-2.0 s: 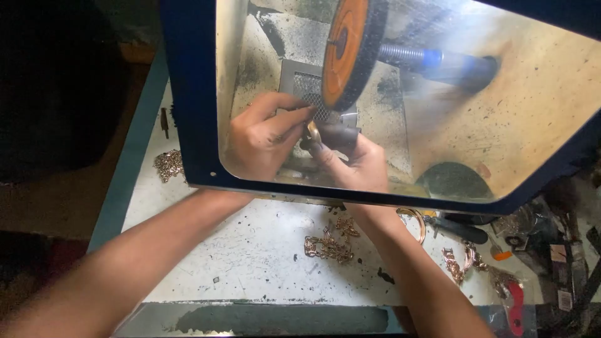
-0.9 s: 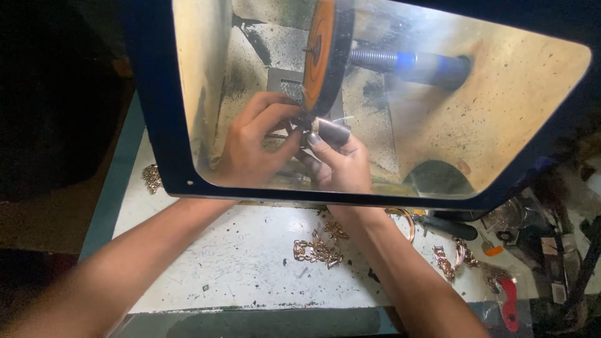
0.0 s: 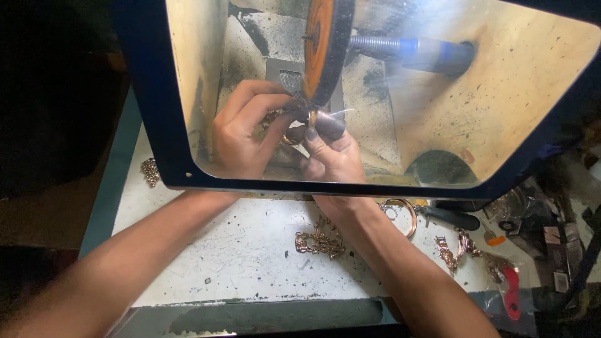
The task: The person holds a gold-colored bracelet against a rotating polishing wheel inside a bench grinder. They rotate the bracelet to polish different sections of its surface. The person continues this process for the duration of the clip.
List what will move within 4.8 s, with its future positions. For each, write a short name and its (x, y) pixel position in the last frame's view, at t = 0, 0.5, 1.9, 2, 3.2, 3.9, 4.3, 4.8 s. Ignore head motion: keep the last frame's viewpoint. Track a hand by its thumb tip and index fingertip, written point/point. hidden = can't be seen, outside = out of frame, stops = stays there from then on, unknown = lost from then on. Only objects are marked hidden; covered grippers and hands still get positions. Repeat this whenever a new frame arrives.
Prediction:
gold bangle bracelet: (294, 127) (311, 125) (312, 137) (311, 138) (301, 132) (298, 127) stops
dark tapered cylindrical rod: (323, 123) (335, 133) (339, 136) (339, 137) (334, 137) (329, 122) (329, 125) (327, 130)
left hand: (295, 105)/(296, 102) (304, 125)/(309, 118) (303, 129)/(308, 122) (302, 124)/(308, 121) (292, 122)/(293, 134) (285, 113)/(288, 100) (280, 116)/(281, 96) (271, 116)/(282, 108)
right hand: (304, 125)/(306, 113) (310, 144)/(316, 120) (320, 145)/(319, 130) (318, 147)/(315, 131) (299, 146)/(305, 128) (310, 124)/(309, 113) (307, 130)/(306, 116) (307, 136)/(308, 118)

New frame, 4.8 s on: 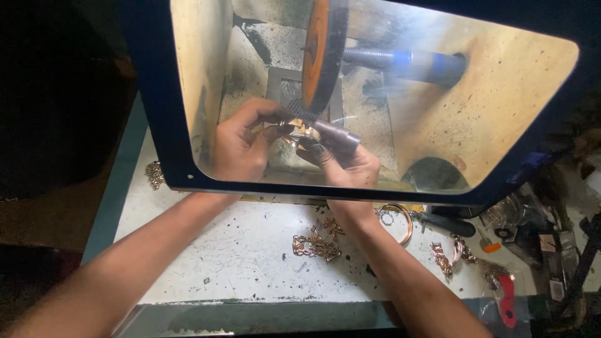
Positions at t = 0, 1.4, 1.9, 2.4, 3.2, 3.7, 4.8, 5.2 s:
dark tapered cylindrical rod: (331, 135) (334, 129) (330, 129) (328, 127) (320, 123) (319, 142) (329, 134) (329, 129)
left hand: (277, 121)/(288, 114) (294, 117)/(295, 105) (289, 115)/(293, 105) (292, 115)/(295, 104) (282, 110)/(287, 98) (292, 129)/(294, 101) (290, 126)/(300, 117) (291, 115)/(298, 109)
right hand: (311, 141)/(312, 124) (317, 125)/(314, 121) (314, 126)/(310, 125) (321, 123)/(314, 130) (310, 120)/(304, 127) (287, 147)/(293, 132) (309, 135)/(310, 131) (311, 126)/(306, 129)

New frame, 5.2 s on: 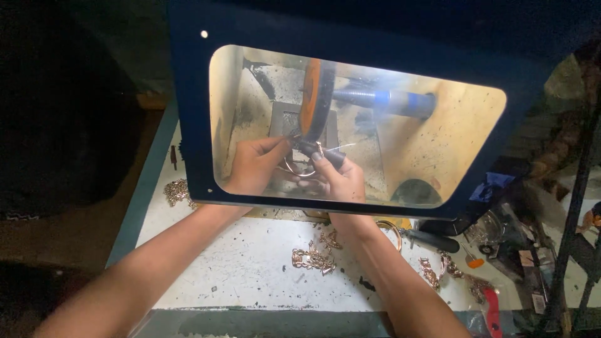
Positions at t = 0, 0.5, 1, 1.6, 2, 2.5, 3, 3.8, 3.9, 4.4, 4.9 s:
gold bangle bracelet: (302, 157) (298, 155) (292, 153) (286, 152) (297, 153) (309, 155) (306, 153) (287, 156) (292, 165) (306, 160) (297, 157)
dark tapered cylindrical rod: (324, 154) (318, 151) (312, 150) (308, 153) (318, 163) (327, 162) (325, 159) (334, 155) (325, 157) (328, 154) (319, 152)
left hand: (293, 143)/(298, 138) (291, 140)/(300, 137) (290, 136)/(294, 134) (276, 134)/(285, 129) (297, 158)/(298, 133) (317, 159)/(309, 140) (312, 152)/(308, 140) (278, 152)/(301, 150) (285, 154)/(305, 159) (297, 143)/(300, 143) (289, 141)/(293, 142)
right hand: (309, 151)/(305, 154) (309, 152)/(307, 157) (303, 150)/(301, 156) (291, 145)/(292, 156) (286, 170)/(295, 170) (287, 161)/(297, 158) (287, 156)/(297, 158) (303, 166)/(319, 146) (292, 166)/(302, 152) (316, 150)/(314, 157) (310, 151)/(308, 155)

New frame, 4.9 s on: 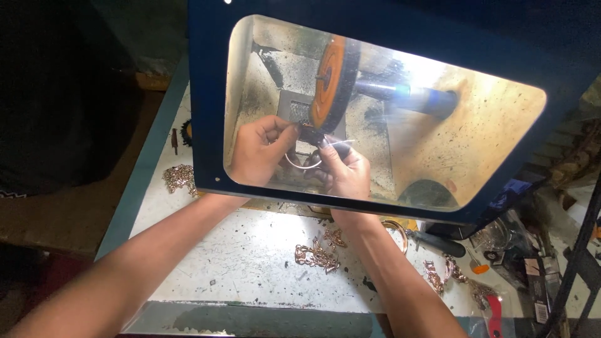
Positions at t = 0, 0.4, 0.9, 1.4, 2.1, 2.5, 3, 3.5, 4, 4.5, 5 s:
gold bangle bracelet: (305, 147) (306, 149) (316, 149) (307, 142) (317, 152) (315, 150) (309, 154) (308, 144) (310, 154) stops
dark tapered cylindrical rod: (329, 144) (334, 153) (341, 154) (332, 149) (339, 165) (335, 152) (332, 151) (325, 140) (334, 149) (338, 149) (334, 145)
left hand: (298, 129)/(302, 131) (295, 129)/(303, 125) (304, 135)/(313, 131) (296, 125)/(305, 121) (308, 138)/(314, 134) (304, 136)/(308, 128) (297, 138)/(301, 130) (299, 130)/(302, 123) (301, 139)/(309, 130) (303, 141)/(305, 133) (305, 131)/(309, 131)
right hand: (320, 141)/(317, 146) (309, 149)/(311, 141) (314, 148)/(316, 144) (307, 143)/(308, 149) (309, 166)/(312, 159) (316, 155)/(314, 151) (327, 154)/(320, 147) (328, 146)/(324, 142) (328, 154)/(324, 146) (326, 156)/(324, 142) (334, 141)/(328, 140)

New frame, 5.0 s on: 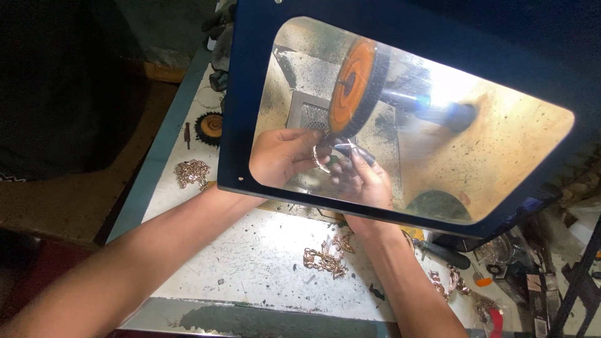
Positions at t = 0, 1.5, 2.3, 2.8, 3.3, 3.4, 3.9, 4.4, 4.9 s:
gold bangle bracelet: (329, 154) (325, 148) (323, 147) (322, 147) (320, 146) (319, 144) (318, 148) (325, 153) (334, 149)
dark tapered cylindrical rod: (351, 150) (340, 144) (337, 143) (336, 142) (335, 143) (335, 142) (342, 157) (354, 157) (354, 151)
left hand: (325, 135)/(326, 134) (327, 160)/(325, 121) (325, 156)/(321, 118) (319, 152)/(317, 121) (330, 157)/(321, 114) (331, 156)/(323, 111) (326, 152)/(320, 127) (319, 140)/(330, 141) (322, 135)/(335, 142)
right hand: (352, 146)/(345, 144) (352, 143)/(345, 149) (346, 142)/(342, 154) (344, 144)/(343, 151) (339, 146)/(339, 152) (339, 145)/(338, 151) (310, 160)/(317, 152) (330, 156)/(337, 150) (349, 151)/(346, 155)

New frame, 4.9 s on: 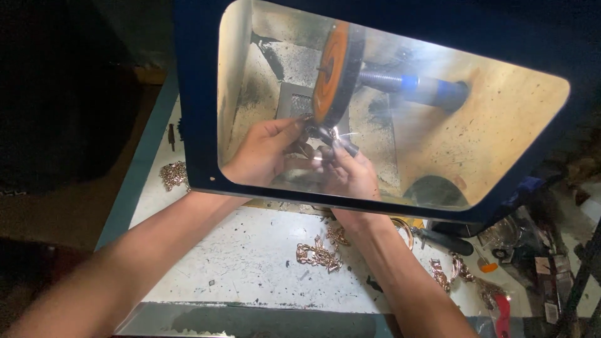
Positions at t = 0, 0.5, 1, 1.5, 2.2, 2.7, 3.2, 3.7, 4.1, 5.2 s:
gold bangle bracelet: (317, 139) (307, 136) (307, 137) (307, 136) (308, 139) (315, 141) (315, 141) (314, 139) (313, 142) (303, 145)
dark tapered cylindrical rod: (338, 140) (325, 135) (325, 136) (326, 134) (324, 134) (330, 136) stops
left hand: (304, 126)/(319, 132) (293, 127)/(308, 120) (299, 139)/(301, 125) (298, 140)/(297, 122) (302, 143)/(302, 115) (300, 137)/(305, 121) (304, 137)/(302, 116) (309, 146)/(303, 115) (305, 144)/(302, 113) (291, 133)/(296, 114)

